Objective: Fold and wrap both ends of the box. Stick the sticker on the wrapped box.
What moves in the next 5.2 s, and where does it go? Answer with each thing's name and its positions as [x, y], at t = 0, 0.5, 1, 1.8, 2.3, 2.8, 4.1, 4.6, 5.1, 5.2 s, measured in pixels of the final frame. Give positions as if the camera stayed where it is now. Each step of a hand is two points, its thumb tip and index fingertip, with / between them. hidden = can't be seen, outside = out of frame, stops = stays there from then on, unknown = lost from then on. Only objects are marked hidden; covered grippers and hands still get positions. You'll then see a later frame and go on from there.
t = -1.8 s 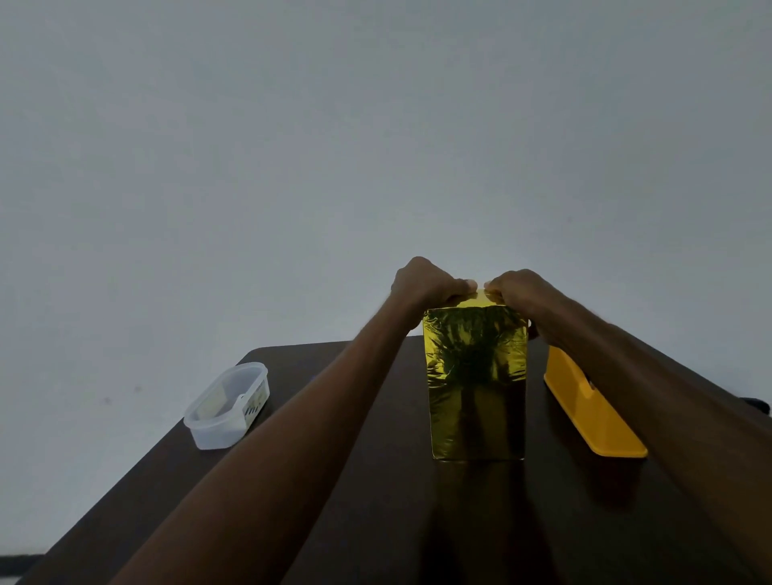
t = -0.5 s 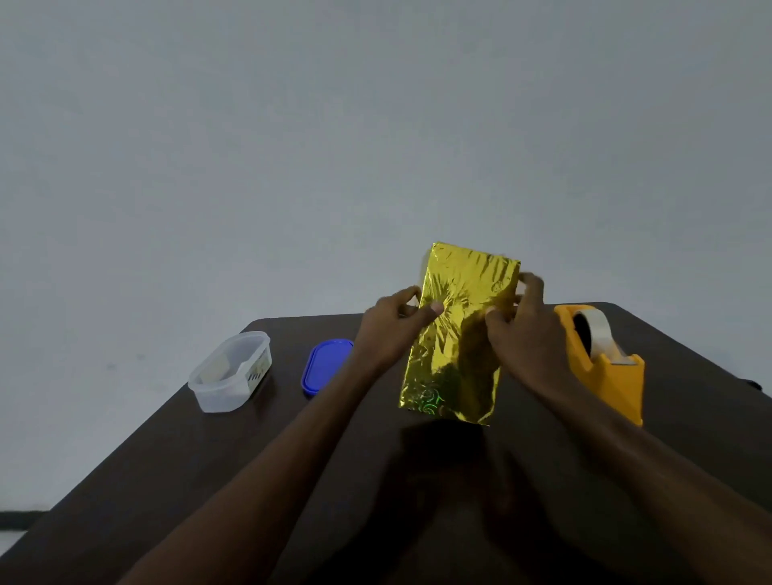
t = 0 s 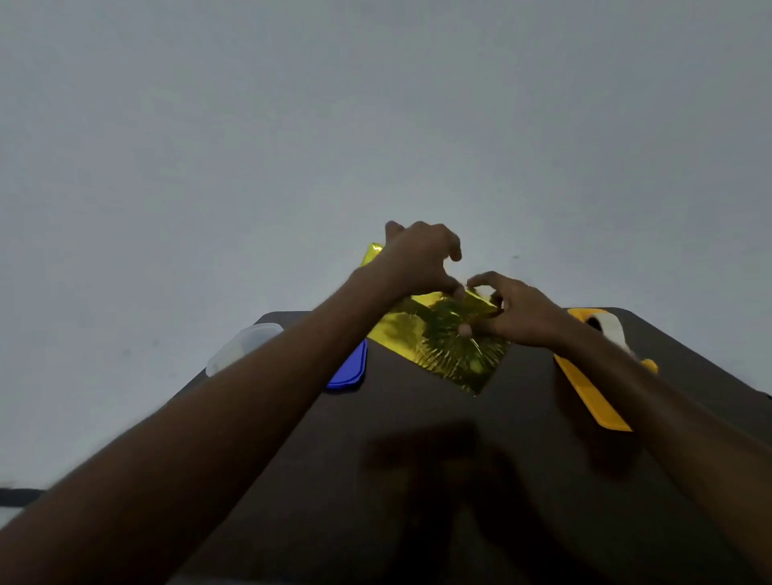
gold foil-wrapped box: [434, 323] [463, 274] [446, 358] [439, 372] stops
decorative label sticker: hidden hidden hidden hidden hidden hidden [313, 321] [369, 299] [412, 278] [420, 272]
left hand: [461, 290]/[456, 251] [433, 277]/[418, 272] [413, 333]/[410, 359] [332, 311]/[328, 326] [246, 356]/[257, 362] [257, 357]/[266, 343] [300, 316]/[305, 314] [368, 271]/[372, 271] [423, 253]/[423, 258] [426, 245]/[425, 257]
right hand: [457, 328]/[468, 281] [477, 294]/[485, 319] [478, 344]/[482, 360] [388, 316]/[413, 294] [251, 392]/[287, 339] [249, 400]/[283, 362] [326, 302]/[319, 315] [382, 285]/[386, 289] [429, 252]/[428, 262] [434, 250]/[435, 258]

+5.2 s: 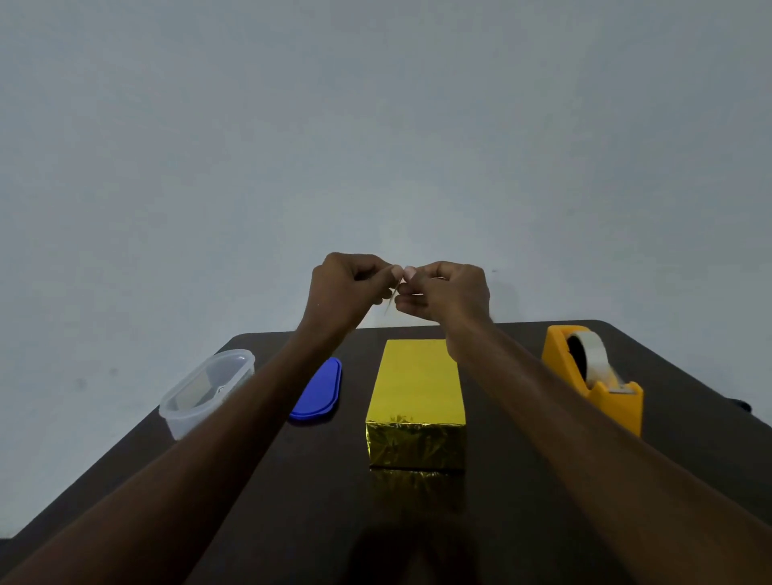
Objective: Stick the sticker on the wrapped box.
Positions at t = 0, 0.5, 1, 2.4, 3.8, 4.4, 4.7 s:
decorative label sticker: [393, 296] [417, 284] [428, 291] [435, 286] [439, 286] stops
left hand: [397, 268]/[398, 280] [407, 275]/[412, 280] [418, 271]/[425, 277] [430, 269]/[431, 267] [428, 270]/[431, 269] [431, 263]/[435, 271] [430, 267]/[435, 276]
right hand: [408, 271]/[408, 280] [424, 277]/[425, 280] [434, 280]/[435, 282] [448, 268]/[445, 275] [451, 268]/[446, 271] [452, 271]/[446, 266] [453, 274]/[449, 270]

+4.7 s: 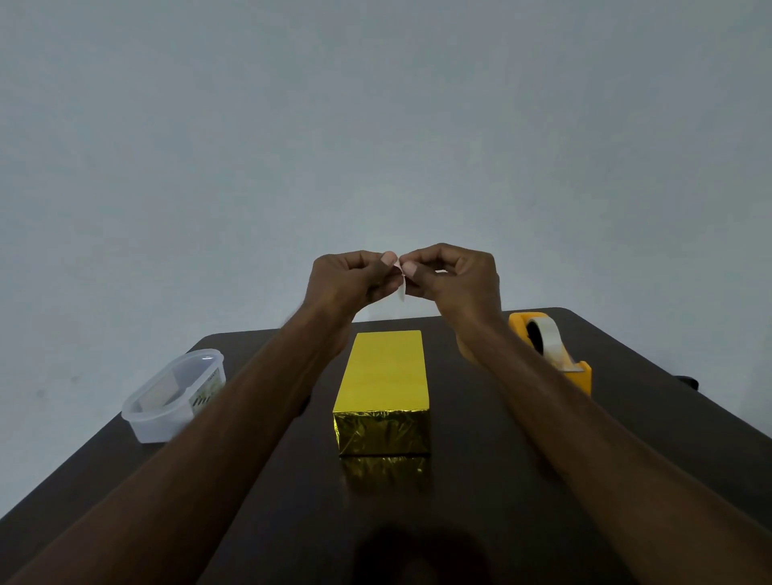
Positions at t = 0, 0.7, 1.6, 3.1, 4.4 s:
decorative label sticker: [402, 281] [401, 279] [395, 279] [395, 283] [372, 308]
left hand: [390, 259]/[395, 267] [392, 256]/[397, 264] [389, 259]/[396, 260] [397, 263]/[398, 270] [282, 322]/[292, 314]
right hand: [411, 265]/[408, 261] [412, 268]/[410, 263] [408, 271]/[407, 265] [408, 271]/[406, 278] [404, 307]/[394, 304]

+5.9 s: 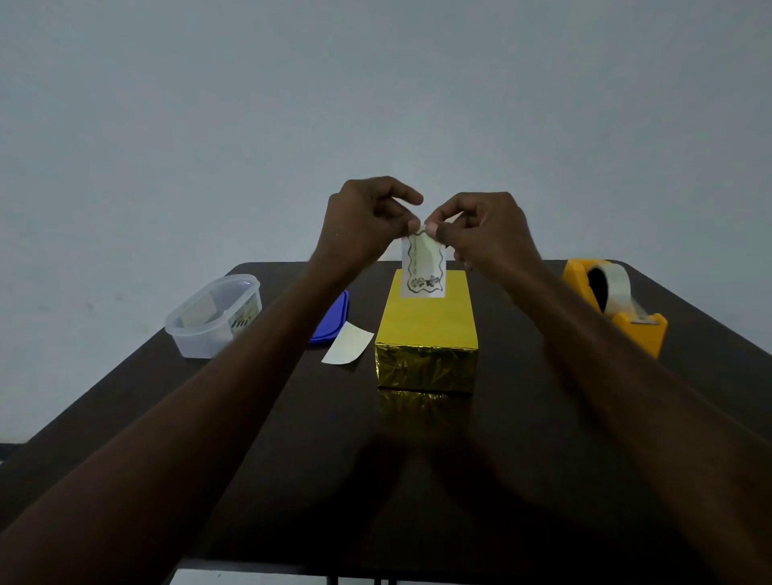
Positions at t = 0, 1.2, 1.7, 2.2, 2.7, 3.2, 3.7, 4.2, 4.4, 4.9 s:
decorative label sticker: [423, 264] [435, 266] [433, 275] [434, 282] stops
blue plastic lid: [332, 318] [332, 318] [332, 318] [332, 318] [332, 318] [332, 318] [332, 318] [332, 318] [312, 298] [295, 310]
left hand: [414, 222]/[414, 203] [412, 257]/[402, 264] [409, 270]/[397, 275] [408, 277]/[398, 282] [410, 280]/[392, 283] [433, 289]/[426, 274] [432, 294]/[418, 272] [358, 302]/[337, 294] [344, 324]/[327, 309] [348, 316]/[323, 318]
right hand: [431, 220]/[435, 226] [462, 264]/[465, 271] [459, 273]/[463, 281] [457, 282]/[463, 289] [454, 284]/[468, 297] [448, 287]/[443, 271] [444, 293]/[443, 273] [397, 272]/[410, 259] [355, 253]/[358, 269] [333, 258]/[337, 284]

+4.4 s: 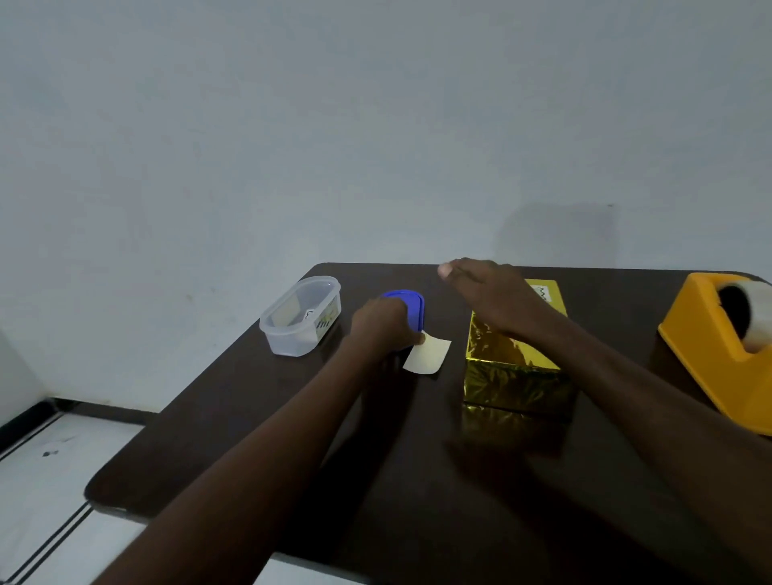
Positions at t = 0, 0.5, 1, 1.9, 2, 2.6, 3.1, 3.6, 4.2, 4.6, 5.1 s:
blue plastic lid: [405, 311] [391, 323] [379, 287] [289, 275] [285, 283] [284, 304] [291, 304] [295, 297] [296, 282] stops
clear plastic container: [302, 316] [302, 316] [302, 316] [302, 316] [302, 316] [302, 316] [299, 334] [297, 328] [295, 311] [298, 304] [298, 304]
left hand: [422, 332]/[404, 315] [427, 324]/[401, 325] [386, 293]/[377, 288] [286, 271]/[280, 269] [282, 281]/[276, 279] [275, 308]/[270, 306] [280, 310]/[269, 314] [275, 308]/[270, 311] [279, 291]/[272, 299] [275, 257]/[272, 274] [473, 212]/[479, 242]
right hand: [444, 263]/[443, 278] [417, 266]/[417, 291] [409, 266]/[418, 296] [324, 285]/[335, 279] [319, 289]/[332, 283] [311, 310]/[323, 306] [312, 310]/[323, 307] [298, 310]/[316, 307] [294, 291]/[313, 291] [325, 267]/[343, 266] [523, 268]/[560, 224]

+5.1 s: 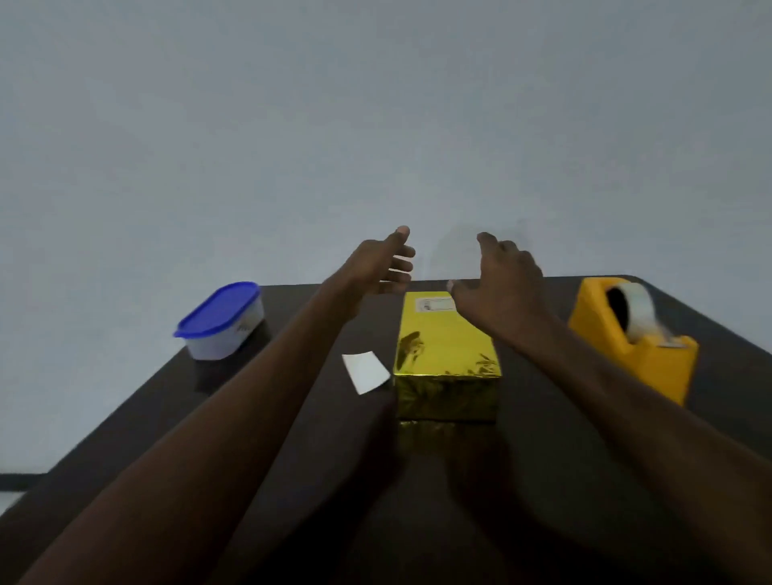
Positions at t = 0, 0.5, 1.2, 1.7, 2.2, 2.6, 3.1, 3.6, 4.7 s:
gold foil-wrapped box: [445, 353] [445, 353] [445, 353] [445, 353] [445, 353] [445, 353] [451, 352] [450, 320] [438, 255]
decorative label sticker: [439, 305] [439, 305] [439, 305] [439, 305] [439, 305] [439, 305] [449, 304] [448, 282] [434, 232]
white sticker backing paper: [365, 372] [365, 372] [365, 372] [365, 372] [365, 372] [365, 372] [365, 372] [365, 372] [377, 361]
yellow tape dispenser: [632, 337] [643, 346] [686, 336] [731, 337] [724, 337] stops
left hand: [404, 229]/[413, 258] [598, 258]/[593, 316] [665, 247]/[661, 306] [724, 257]/[712, 302] [674, 222]/[672, 268] [528, 240]/[508, 265] [445, 327]/[427, 317] [447, 297]/[434, 286] [382, 349]/[380, 325]
right hand: [452, 281]/[483, 239] [634, 355]/[720, 310] [701, 356]/[738, 352] [771, 358]/outside outside [562, 291]/[587, 250] [460, 337]/[473, 305] [458, 308]/[467, 285] [393, 323]/[395, 304]

